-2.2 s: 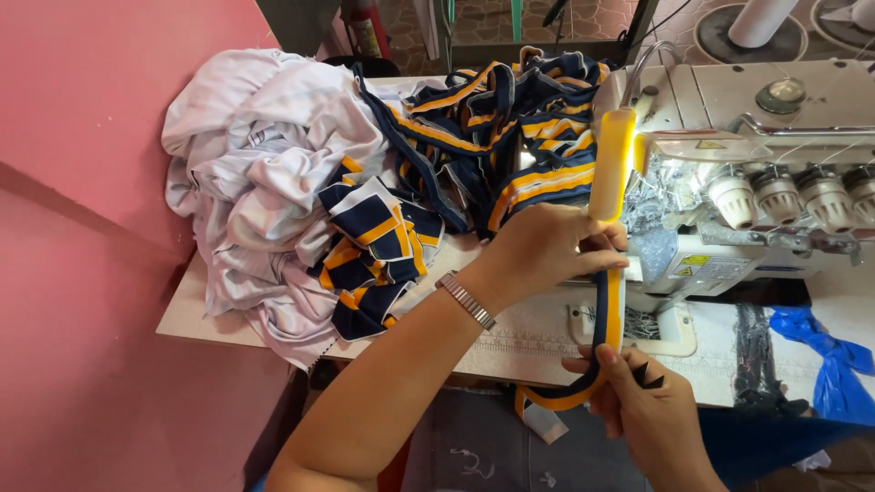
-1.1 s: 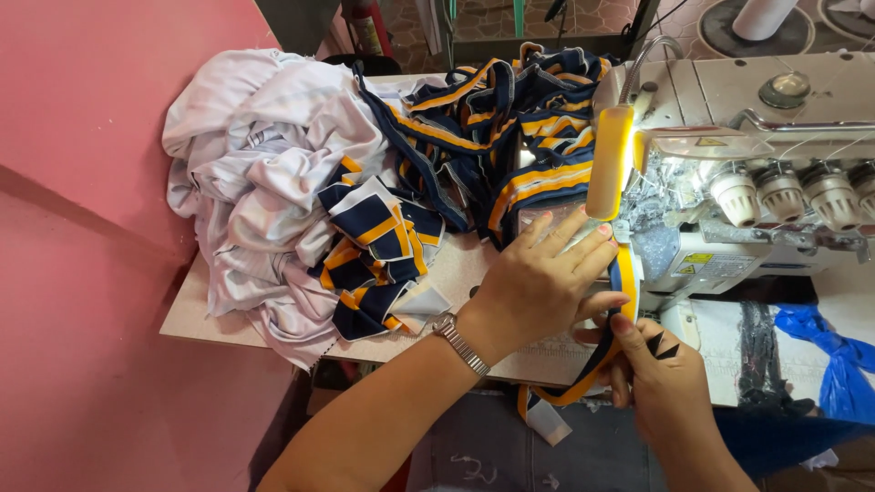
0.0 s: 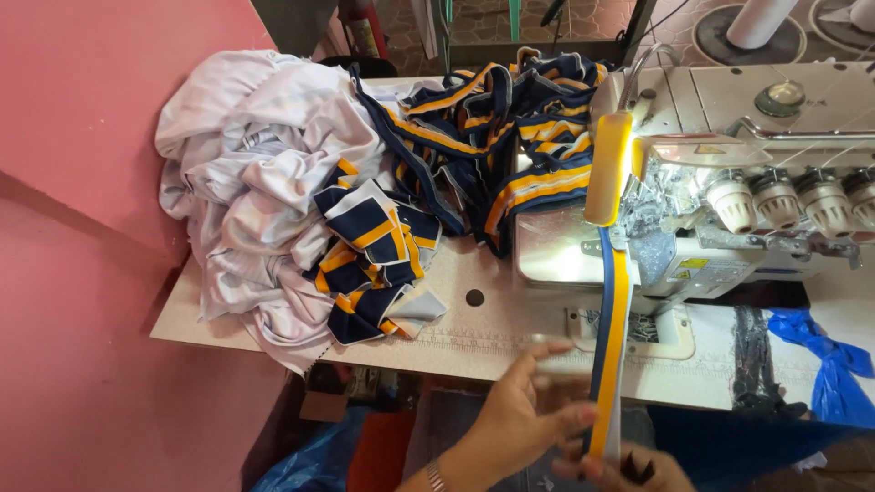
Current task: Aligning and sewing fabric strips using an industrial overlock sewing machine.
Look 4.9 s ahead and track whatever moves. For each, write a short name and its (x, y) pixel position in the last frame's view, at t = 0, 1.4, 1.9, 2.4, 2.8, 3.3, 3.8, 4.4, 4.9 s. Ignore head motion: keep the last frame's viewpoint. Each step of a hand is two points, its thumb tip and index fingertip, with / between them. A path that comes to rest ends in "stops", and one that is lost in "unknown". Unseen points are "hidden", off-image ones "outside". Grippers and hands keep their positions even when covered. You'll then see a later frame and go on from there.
navy and yellow striped fabric strip: (611, 348) hidden (611, 354) (613, 321) (617, 308) (612, 346) (629, 352) (615, 343) (618, 298)
black thread snips: (637, 470) hidden (645, 457) (654, 362) (659, 363) (682, 475) outside (652, 431) (660, 335)
left hand: (589, 416)/(572, 352) (605, 381)/(590, 315) (615, 291)/(612, 284) (614, 291)/(607, 287) (611, 307)/(611, 296) (608, 450)/(589, 372) (617, 339)/(605, 286) (617, 298)/(615, 288) (613, 300)/(613, 287)

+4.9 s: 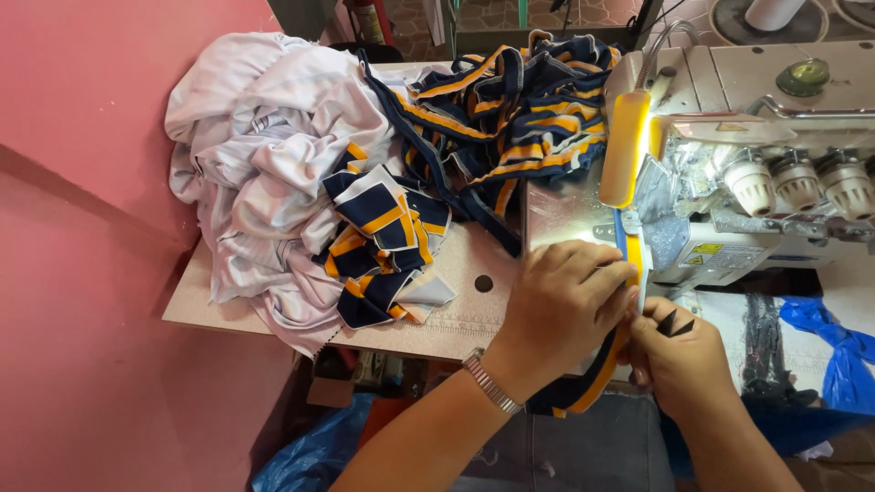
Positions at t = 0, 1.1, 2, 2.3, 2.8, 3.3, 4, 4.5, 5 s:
navy and yellow striped fabric strip: (633, 287) (648, 329) (635, 268) (629, 281) (631, 302) (640, 298) (631, 285) (632, 273) (633, 275)
black thread snips: (674, 325) (708, 425) (676, 338) (668, 362) (692, 404) (708, 432) (670, 361) (677, 358) (674, 408)
left hand: (630, 289)/(630, 275) (633, 333)/(625, 286) (634, 282)/(631, 273) (618, 321)/(616, 292) (631, 398)/(604, 328) (630, 302)/(624, 272) (630, 283)/(627, 275) (627, 284)/(626, 269) (632, 289)/(629, 273)
right hand: (627, 311)/(622, 329) (654, 399)/(627, 420) (628, 313)/(621, 334) (607, 353)/(611, 359) (645, 372)/(626, 376) (637, 401)/(623, 412) (619, 338)/(603, 357) (618, 344)/(609, 346) (624, 376)/(596, 391)

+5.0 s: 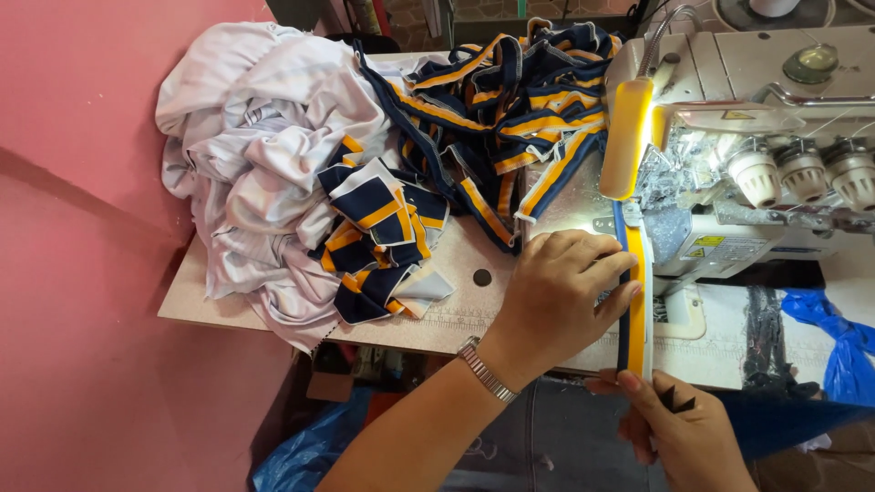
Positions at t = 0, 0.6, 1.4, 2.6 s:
navy and yellow striped fabric strip: (634, 267) (631, 236) (620, 213) (576, 111)
black thread snips: (675, 400) (672, 315) (665, 337) (714, 336)
left hand: (633, 282)/(630, 265) (634, 273)/(629, 269) (656, 278)/(625, 252) (510, 40)/(534, 29)
right hand: (625, 369)/(596, 384) (629, 290)/(623, 334) (623, 316)/(616, 348) (673, 311)/(649, 314)

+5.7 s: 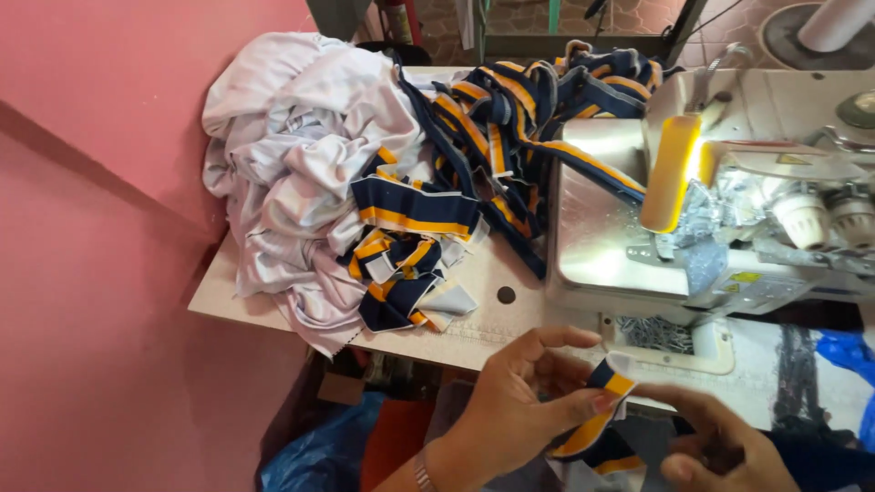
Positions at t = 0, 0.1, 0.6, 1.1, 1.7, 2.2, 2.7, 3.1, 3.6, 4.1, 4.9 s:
navy and yellow striped fabric strip: (596, 417) (608, 411) (583, 391) (603, 339) (614, 332) (619, 336) (626, 342) (638, 337) (637, 332) (626, 352) (649, 353)
black thread snips: hidden (669, 427) (641, 425) (658, 394) (659, 400) (657, 406) (671, 415) (680, 411) (676, 397) hidden hidden
left hand: (605, 398)/(592, 341) (615, 389)/(603, 329) (579, 339)/(568, 299) (606, 270)/(606, 249) (631, 270)/(623, 255) (633, 276)/(623, 267) (635, 279)/(648, 258) (647, 296)/(630, 277) (646, 306)/(638, 267) (616, 407)/(598, 350) (636, 312)/(631, 284)

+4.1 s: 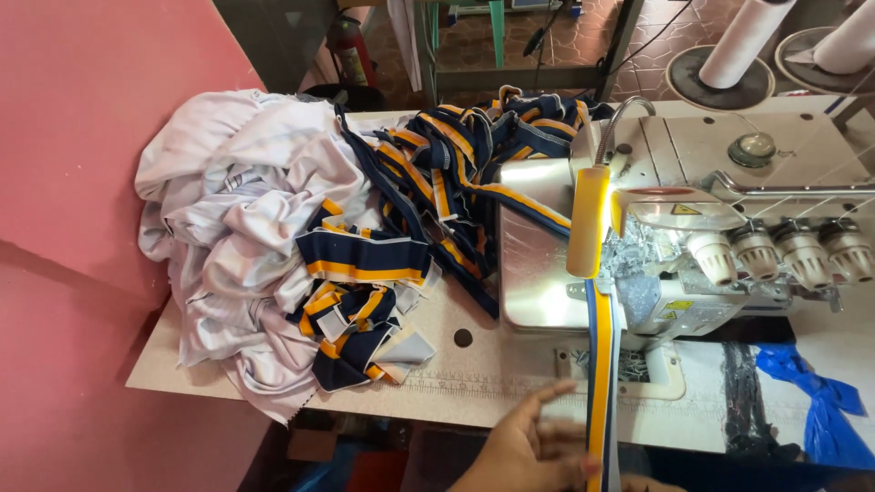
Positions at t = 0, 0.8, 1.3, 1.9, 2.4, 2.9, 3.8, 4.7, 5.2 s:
navy and yellow striped fabric strip: (603, 383) (619, 395) (607, 395) (606, 367) (604, 389) (612, 397) (605, 392) (615, 390) (608, 383)
black thread snips: hidden hidden hidden (655, 399) outside outside hidden outside (650, 468)
left hand: (592, 454)/(573, 385) (602, 353)/(595, 322) (606, 348)/(604, 334) (602, 352)/(603, 337) (607, 469)/(584, 388) (605, 356)/(601, 336) (601, 479)/(576, 401) (610, 352)/(605, 333) (609, 355)/(605, 339)

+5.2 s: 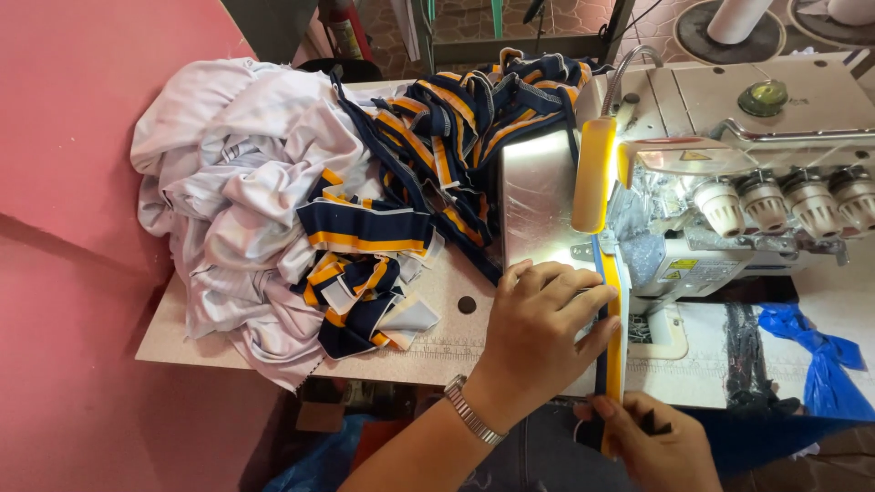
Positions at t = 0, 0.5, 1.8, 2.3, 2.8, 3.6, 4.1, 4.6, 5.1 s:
navy and yellow striped fabric strip: (614, 342) (611, 323) (618, 319) (613, 321) (612, 341) (624, 350) (619, 323) (616, 317) (622, 331)
black thread snips: (654, 424) (656, 424) (664, 379) (662, 417) (702, 444) (681, 466) (666, 374) (660, 407) (675, 444)
left hand: (616, 312)/(612, 296) (606, 381)/(584, 325) (614, 305)/(611, 291) (595, 389)/(577, 340) (607, 433)/(572, 357) (623, 305)/(617, 283) (614, 293)/(612, 283) (611, 376)/(592, 322) (614, 341)/(604, 300)
right hand: (601, 397)/(588, 416) (599, 406)/(594, 414) (609, 359)/(612, 378) (594, 406)/(605, 413) (645, 405)/(630, 415) (612, 435)/(608, 450) (613, 353)/(613, 371) (601, 390)/(597, 400) (611, 420)/(600, 435)

